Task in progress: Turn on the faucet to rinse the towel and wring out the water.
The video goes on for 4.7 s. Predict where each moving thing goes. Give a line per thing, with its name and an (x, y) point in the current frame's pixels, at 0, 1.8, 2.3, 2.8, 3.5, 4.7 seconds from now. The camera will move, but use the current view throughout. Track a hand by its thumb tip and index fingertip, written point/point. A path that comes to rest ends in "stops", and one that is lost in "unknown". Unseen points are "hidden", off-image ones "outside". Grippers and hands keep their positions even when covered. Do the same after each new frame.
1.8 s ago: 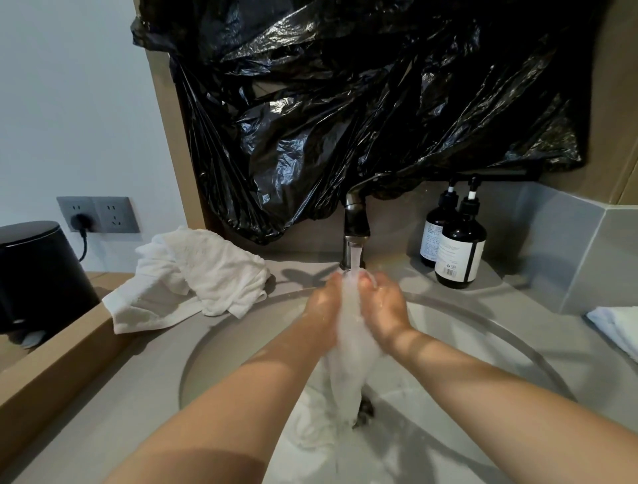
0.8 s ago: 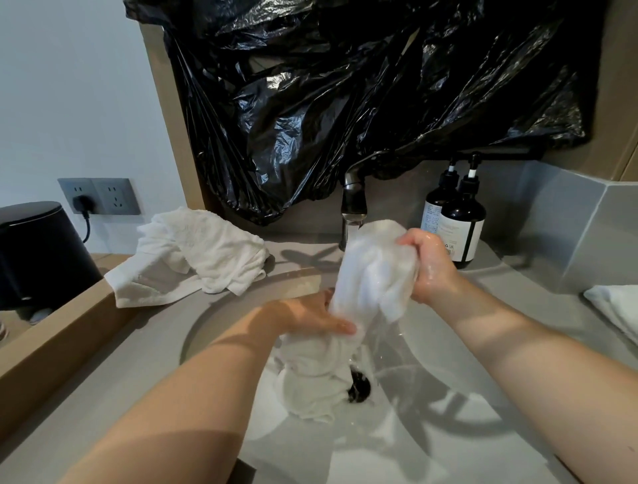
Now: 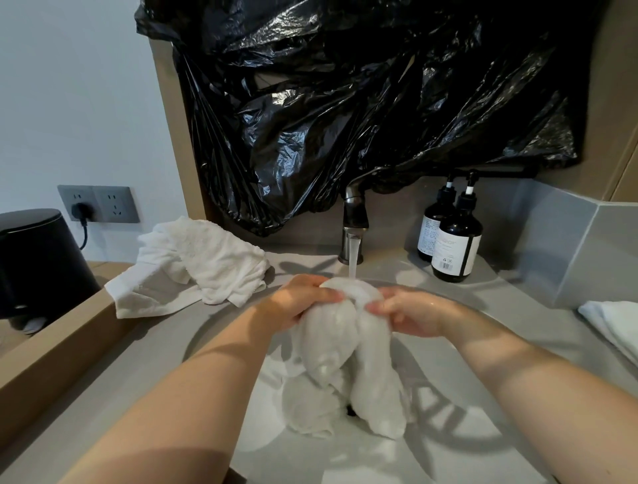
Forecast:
wet white towel: (344, 354) (339, 327) (342, 343) (357, 359) (354, 363) (362, 352)
left hand: (347, 298)/(344, 293) (326, 266)/(344, 275) (345, 265)/(353, 285) (344, 282)/(353, 291) (339, 265)/(335, 275) (357, 275)/(369, 290)
right hand: (360, 314)/(349, 310) (374, 247)/(372, 268) (356, 270)/(357, 285) (371, 297)/(362, 302) (349, 314)/(347, 311) (368, 266)/(372, 279)

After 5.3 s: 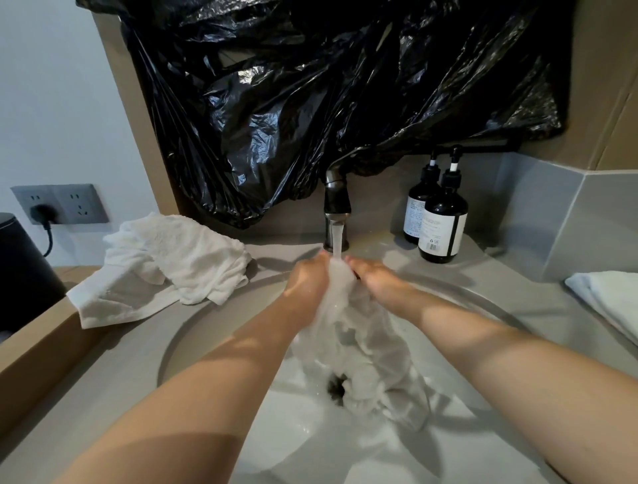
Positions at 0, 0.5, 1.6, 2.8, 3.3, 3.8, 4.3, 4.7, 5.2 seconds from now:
wet white towel: (357, 344) (360, 338) (354, 345) (349, 362) (354, 359) (347, 379) (349, 375) (348, 355) (341, 365)
left hand: (324, 250)/(330, 263) (328, 259)/(333, 294) (309, 261)/(318, 276) (295, 349)/(289, 335) (348, 357)/(350, 320) (318, 347)/(324, 330) (340, 356)/(339, 339) (333, 337)/(334, 337) (346, 306)/(328, 320)
right hand: (346, 254)/(335, 267) (346, 258)/(341, 264) (349, 257)/(355, 263) (356, 327)/(379, 333) (343, 304)/(345, 312) (345, 347)/(374, 336) (372, 332)/(365, 330) (379, 300)/(367, 302) (353, 339)/(355, 343)

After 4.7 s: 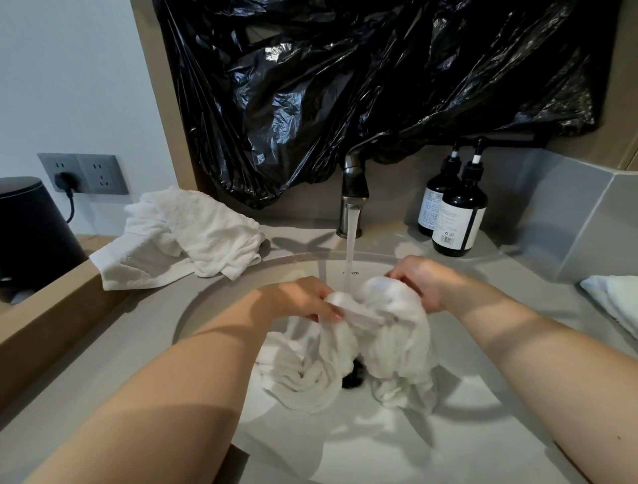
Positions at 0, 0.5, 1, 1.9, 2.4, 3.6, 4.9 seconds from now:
wet white towel: (354, 339) (347, 348) (352, 336) (372, 313) (361, 349) (361, 366) (368, 267)
left hand: (340, 320)/(341, 320) (356, 291)/(337, 303) (344, 265)/(341, 277) (378, 263)/(376, 272) (330, 313)/(306, 292) (323, 357)/(334, 340) (391, 285)/(336, 208)
right hand: (389, 289)/(377, 289) (360, 324)/(361, 328) (363, 266)/(358, 278) (382, 197)/(371, 214) (414, 333)/(431, 306) (394, 391)/(390, 375) (345, 121)/(382, 112)

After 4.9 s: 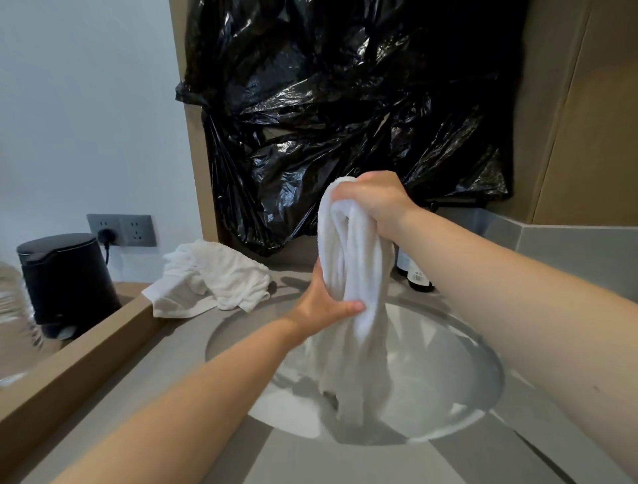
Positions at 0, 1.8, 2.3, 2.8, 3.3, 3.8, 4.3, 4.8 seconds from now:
wet white towel: (353, 294) (345, 331) (332, 336) (334, 338) (344, 332) (346, 314) (340, 320) (340, 329)
left hand: (370, 308)/(329, 253) (323, 279)/(337, 290) unknown
right hand: (333, 197)/(355, 192) (367, 282)/(342, 312) (329, 334)/(332, 317) (332, 334)/(341, 317) (342, 303)/(346, 314) (352, 305)/(339, 327) (334, 335)/(331, 332) (331, 336)/(336, 321)

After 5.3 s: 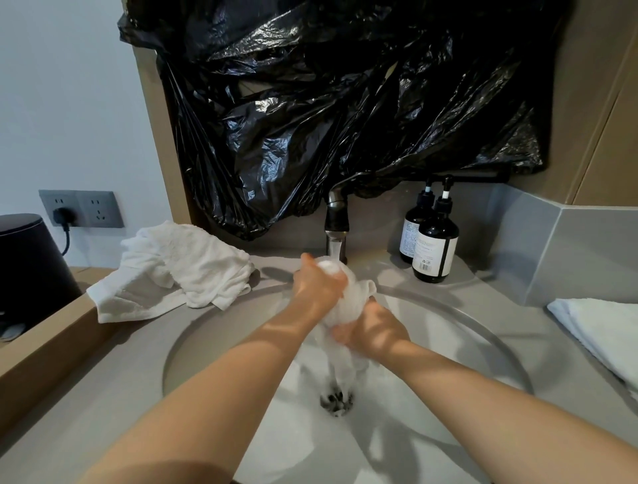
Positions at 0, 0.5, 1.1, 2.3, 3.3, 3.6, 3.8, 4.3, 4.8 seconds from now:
wet white towel: (341, 319) (347, 332) (339, 330) (362, 324) (341, 316) (327, 320) (322, 316) (332, 324) (345, 325)
left hand: (335, 267)/(315, 260) (340, 282)/(335, 274) (330, 270)/(331, 272) (353, 274)/(340, 279) (327, 258)/(323, 254) (331, 264)/(327, 265) (340, 262)/(333, 263) (337, 267)/(318, 271) (340, 292)/(338, 303)
right hand: (335, 332)/(347, 312) (351, 344)/(344, 330) (362, 270)/(335, 303) (382, 274)/(386, 292) (358, 286)/(324, 309) (317, 341)/(317, 309) (318, 336)/(325, 313) (326, 340)/(345, 310) (339, 311)/(354, 318)

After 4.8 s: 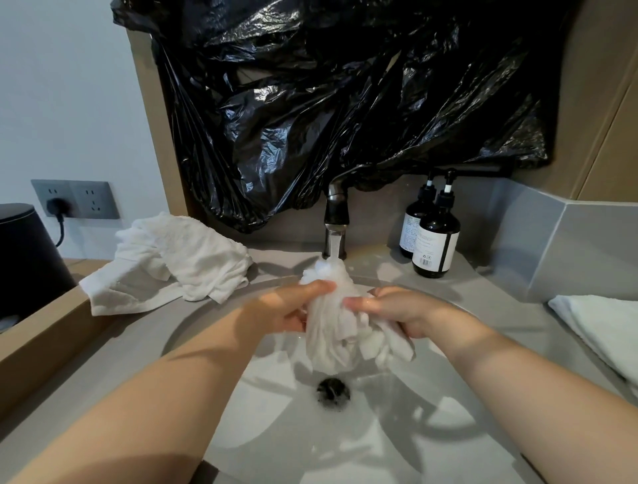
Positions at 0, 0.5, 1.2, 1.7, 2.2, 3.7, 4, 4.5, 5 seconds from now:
wet white towel: (344, 319) (346, 312) (344, 325) (341, 325) (328, 363) (352, 380) (354, 380) (362, 342) (348, 322)
left hand: (339, 286)/(337, 297) (338, 271)/(344, 296) (342, 326)/(352, 295) (324, 340)/(320, 330) (318, 258)/(326, 276) (356, 317)/(350, 311) (354, 318)/(346, 314) (359, 320)/(355, 299) (392, 307)/(356, 252)
right hand: (338, 305)/(352, 313) (358, 269)/(350, 276) (375, 234)/(368, 250) (405, 247)/(407, 254) (358, 310)/(352, 297) (363, 332)/(357, 323) (365, 333)/(351, 331) (371, 256)/(354, 256) (342, 206)/(330, 201)

